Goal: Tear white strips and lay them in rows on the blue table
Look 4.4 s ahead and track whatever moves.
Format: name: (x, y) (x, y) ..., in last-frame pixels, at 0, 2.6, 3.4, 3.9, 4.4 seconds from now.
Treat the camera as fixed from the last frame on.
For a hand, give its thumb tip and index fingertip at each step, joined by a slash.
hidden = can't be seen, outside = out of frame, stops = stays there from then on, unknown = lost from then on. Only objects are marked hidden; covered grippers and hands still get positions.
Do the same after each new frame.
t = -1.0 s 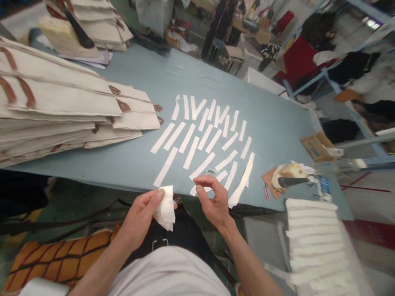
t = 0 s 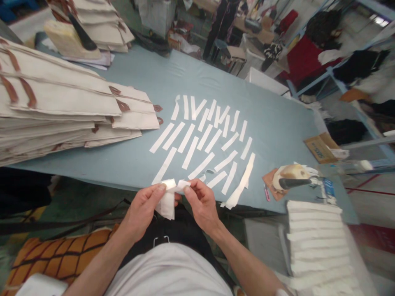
bunch of white fabric strips: (166, 200) (166, 209) (159, 209) (151, 204) (148, 194)
white fabric strip: (183, 186) (195, 136) (175, 156) (163, 162) (163, 162)
left hand: (170, 185)/(173, 195) (166, 206)/(164, 219) (161, 202)/(158, 213) (150, 191)/(152, 206) (149, 176)/(156, 184)
right hand: (184, 187)/(182, 192) (198, 132)/(196, 138) (175, 172)/(175, 175) (171, 191)/(172, 191) (176, 175)/(173, 173)

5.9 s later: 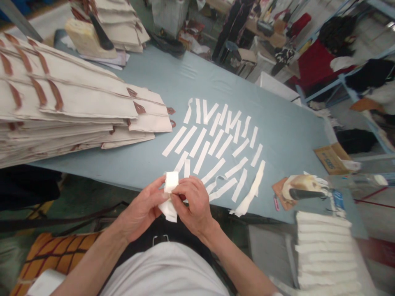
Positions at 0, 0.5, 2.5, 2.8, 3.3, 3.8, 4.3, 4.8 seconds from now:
bunch of white fabric strips: (170, 196) (173, 191) hidden (185, 210) (169, 219) (163, 223) (155, 224) (142, 231)
white fabric strip with curled end: hidden hidden (240, 145) (211, 140) (177, 148) (171, 154) (158, 172) (152, 180)
left hand: (173, 192)/(179, 180) (178, 199)/(174, 172) unknown
right hand: (175, 192)/(173, 199) (177, 187)/(176, 194) (249, 131)/(246, 137) (219, 128)/(217, 133) (183, 131)/(184, 136) (176, 139)/(177, 143) (161, 164)/(161, 167) (150, 184)/(148, 181)

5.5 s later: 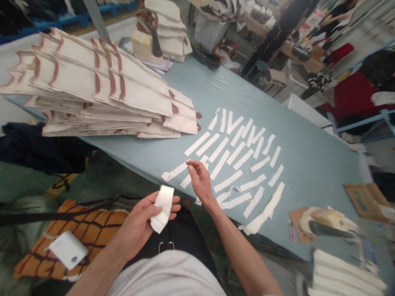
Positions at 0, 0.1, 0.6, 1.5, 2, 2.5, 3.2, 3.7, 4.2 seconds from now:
bunch of white fabric strips: (163, 207) (167, 204) (195, 203) (205, 207) (214, 227) (223, 226) (237, 225) (234, 222) (231, 220)
long white fabric strip: hidden hidden hidden hidden (221, 201) (218, 196) (247, 181) (264, 173) (287, 152)
left hand: (169, 206)/(172, 194) (172, 202)/(177, 188) (203, 202)/(202, 188) (214, 218)/(214, 198) (214, 237)/(221, 227) unknown
right hand: (190, 167)/(188, 164) (191, 181)/(188, 174) (195, 218)/(199, 211) (216, 213)/(216, 219) (237, 190)/(231, 196) (231, 187)/(227, 192) (272, 158)/(265, 163) (295, 152)/(288, 156) (308, 142)/(299, 148)

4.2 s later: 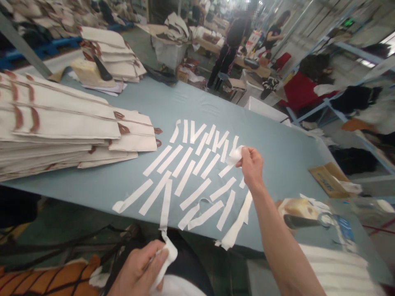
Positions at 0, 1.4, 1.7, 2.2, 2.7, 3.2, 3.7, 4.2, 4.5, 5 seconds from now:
bunch of white fabric strips: (166, 257) (95, 256) (89, 257) (76, 268) (42, 282) (33, 265) (63, 259) (62, 270) (62, 284) (90, 281)
long white fabric strip: (235, 156) (132, 162) (121, 176) (120, 187) (114, 189) stops
left hand: (167, 245)/(164, 270) (93, 250)/(95, 275) (87, 252)/(89, 278) (71, 265)/(77, 289) (43, 261)/(64, 275) (38, 250)/(76, 231) (59, 249)/(89, 221) (41, 277)/(82, 237) outside/(84, 250) (81, 289)/(106, 259)
right hand: (243, 146)/(241, 152) (131, 149)/(135, 154) (118, 168)/(120, 171) (99, 187)/(101, 188) (89, 181)/(93, 179) (59, 258)/(27, 256) (97, 268)/(74, 256) (76, 276)/(93, 279) (78, 279)/(90, 285) (100, 277)/(102, 274)

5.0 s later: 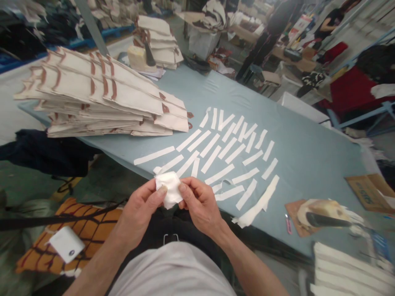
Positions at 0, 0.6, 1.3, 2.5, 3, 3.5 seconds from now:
bunch of white fabric strips: (169, 188) (168, 183) (160, 181) (164, 194) (176, 202) (169, 196)
white fabric strip: hidden hidden hidden (169, 172) (188, 158) (177, 161)
left hand: (168, 187)/(174, 181) (174, 193)/(174, 183) (165, 188)/(167, 182) (166, 200)/(169, 213) (169, 214)/(168, 231) (149, 210)/(166, 183)
right hand: (178, 185)/(172, 189) (179, 192)/(172, 182) (168, 189)/(165, 180) (170, 162)/(171, 169) (193, 138)/(194, 145) (180, 142)/(182, 149)

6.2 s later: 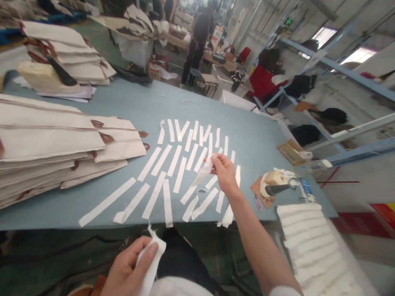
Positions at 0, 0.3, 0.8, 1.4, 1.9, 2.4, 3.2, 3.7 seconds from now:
bunch of white fabric strips: (152, 259) (154, 250) (155, 245) (154, 245) (147, 249) (142, 252) (136, 249) (134, 263)
white fabric strip: (204, 170) (201, 167) (198, 162) (194, 164) (181, 185) (167, 194) stops
left hand: (157, 242)/(157, 258) (160, 233)/(157, 251) (161, 227)/(160, 241) (159, 229)/(157, 244) (154, 233)/(152, 248) (148, 234)/(146, 250) (134, 234)/(144, 228) (132, 246)/(144, 242)
right hand: (211, 155)/(209, 157) (207, 157)/(206, 159) (205, 155)/(204, 157) (200, 162)/(199, 163) (186, 186)/(185, 188) (190, 187)/(187, 190) (151, 250)/(139, 258) (150, 263)/(139, 276)

